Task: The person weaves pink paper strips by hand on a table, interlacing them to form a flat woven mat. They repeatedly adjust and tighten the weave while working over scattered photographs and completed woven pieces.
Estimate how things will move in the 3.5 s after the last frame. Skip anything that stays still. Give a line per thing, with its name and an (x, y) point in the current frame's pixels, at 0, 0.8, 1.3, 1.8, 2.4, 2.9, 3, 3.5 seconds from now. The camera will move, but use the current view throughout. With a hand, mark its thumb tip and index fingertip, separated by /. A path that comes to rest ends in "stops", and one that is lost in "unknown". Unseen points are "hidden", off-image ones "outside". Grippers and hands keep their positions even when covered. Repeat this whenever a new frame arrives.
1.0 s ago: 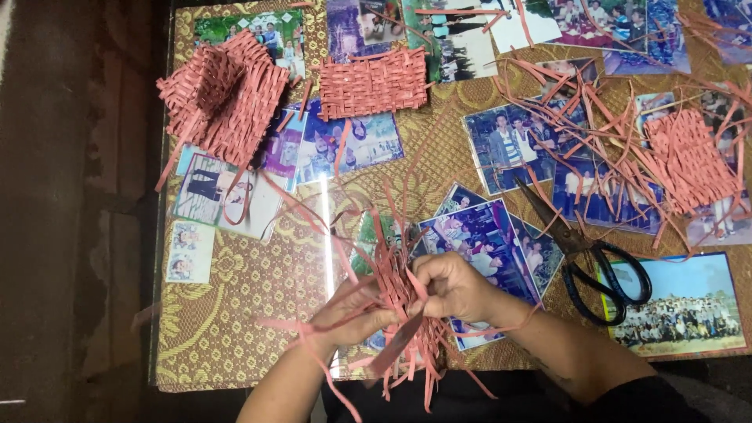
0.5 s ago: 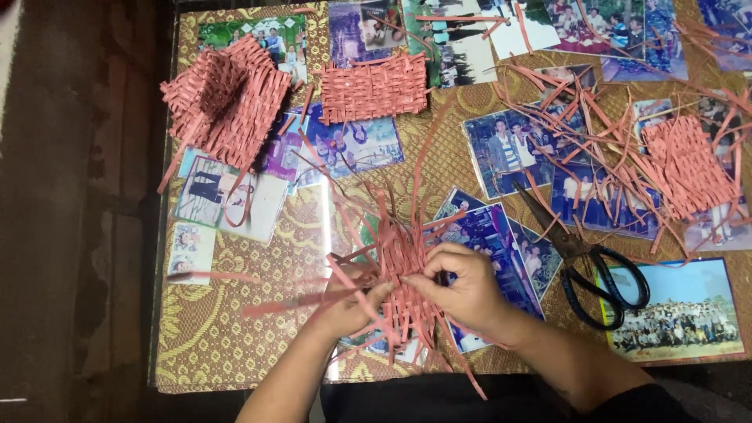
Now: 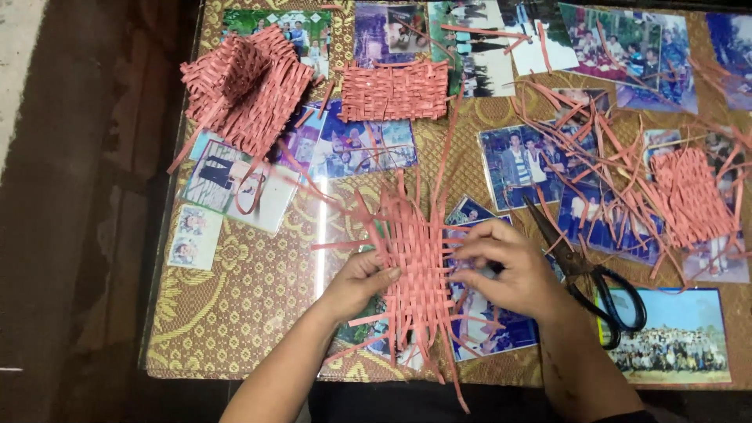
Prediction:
left hand: (405, 266)/(406, 272) (416, 286)/(421, 279) (417, 289)/(424, 279) (420, 293)/(428, 279) (418, 289)/(426, 278) (406, 283)/(413, 266) (409, 287)/(417, 271) (416, 284)/(424, 270)
right hand: (451, 275)/(453, 261) (437, 269)/(444, 272) (432, 275)/(442, 277) (447, 278)/(443, 274) (434, 274)/(440, 275) (446, 273)/(438, 255) (446, 276)/(435, 256) (438, 275)/(434, 261)

